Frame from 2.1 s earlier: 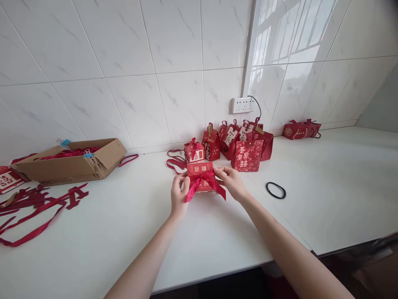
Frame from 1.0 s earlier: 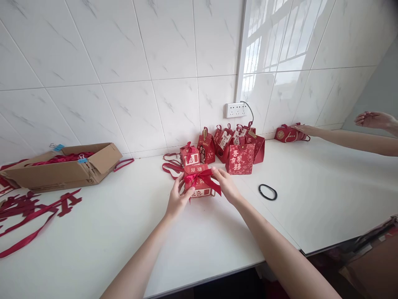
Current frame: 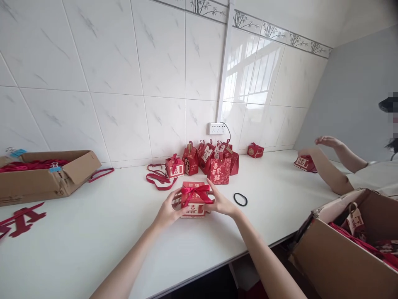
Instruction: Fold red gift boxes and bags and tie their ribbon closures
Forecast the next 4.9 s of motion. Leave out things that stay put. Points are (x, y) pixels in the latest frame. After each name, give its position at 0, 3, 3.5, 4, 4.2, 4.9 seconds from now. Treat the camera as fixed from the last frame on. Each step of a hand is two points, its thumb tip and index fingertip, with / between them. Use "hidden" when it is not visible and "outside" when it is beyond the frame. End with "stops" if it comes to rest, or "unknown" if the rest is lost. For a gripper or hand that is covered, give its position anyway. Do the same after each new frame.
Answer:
red gift box with bow and cream double-happiness panel: (194, 199) outside (346, 226) (353, 229) stops
right hand: (202, 207)/(205, 178) outside (365, 239)/(372, 223) unknown

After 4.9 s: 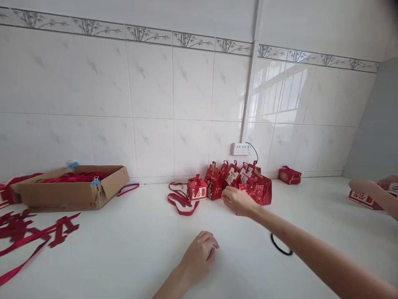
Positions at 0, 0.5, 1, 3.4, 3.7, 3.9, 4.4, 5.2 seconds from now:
red floral gift bag with gold characters: (251, 192) (251, 192) (251, 192) (225, 228) (220, 229) (218, 220) (210, 205) (255, 195)
left hand: (209, 250)/(218, 248) (208, 243)/(207, 225) unknown
right hand: (225, 196)/(224, 200) (291, 186)/(289, 189) (290, 200)/(288, 201) unknown

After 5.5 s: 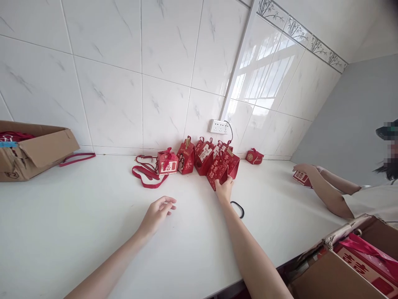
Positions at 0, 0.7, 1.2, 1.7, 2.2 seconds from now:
right hand: (218, 179)/(226, 174) (215, 181)/(225, 175) (216, 181)/(226, 175) (212, 186)/(229, 174) (200, 182)/(196, 176)

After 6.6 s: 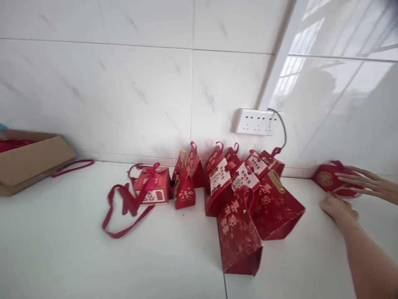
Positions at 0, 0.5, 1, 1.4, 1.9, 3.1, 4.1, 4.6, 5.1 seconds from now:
red gift box with round gold emblem, bow and cord handle: (335, 179) (352, 213) (373, 256) (357, 282) outside (161, 213) (164, 254) (159, 266) (160, 275)

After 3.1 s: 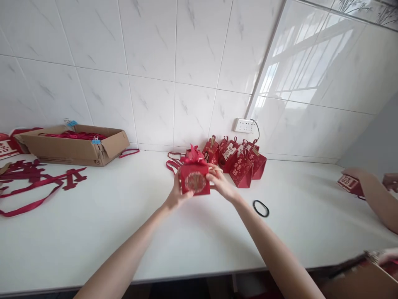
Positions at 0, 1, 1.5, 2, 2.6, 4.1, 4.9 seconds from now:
red gift box with round gold emblem, bow and cord handle: (195, 177) (198, 200) (199, 202) (200, 207) stops
left hand: (196, 188)/(186, 165) (199, 200)/(196, 182) (186, 180)/(191, 175) (193, 182)/(191, 183) (189, 180)/(184, 178) (196, 188)/(189, 196) (195, 189)/(185, 197)
right hand: (204, 181)/(205, 168) (238, 168)/(237, 177) (212, 197)/(223, 204) (220, 187)/(228, 195) (221, 180)/(222, 187) (215, 207)/(222, 197) (218, 196)/(221, 204)

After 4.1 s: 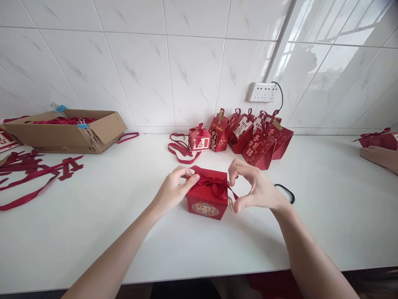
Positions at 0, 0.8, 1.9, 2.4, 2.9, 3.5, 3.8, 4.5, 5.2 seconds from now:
red gift box with round gold emblem, bow and cord handle: (208, 194) (207, 194) (206, 195) (198, 190) (199, 190) (201, 171) (202, 171) (199, 176) (197, 177)
left hand: (199, 174)/(191, 184) (198, 176)/(186, 186) (197, 182)/(196, 166) (187, 177)/(186, 168) (185, 172)/(179, 165) (192, 180)/(183, 167) (189, 193)/(180, 167) (199, 179)/(187, 155) (201, 175)/(186, 159)
right hand: (225, 200)/(234, 184) (229, 183)/(233, 193) (227, 176)/(218, 168) (216, 177)/(216, 181) (212, 204)/(210, 163) (205, 187)/(217, 153) (208, 187)/(217, 151) (206, 193)/(211, 154) (210, 185)/(220, 196)

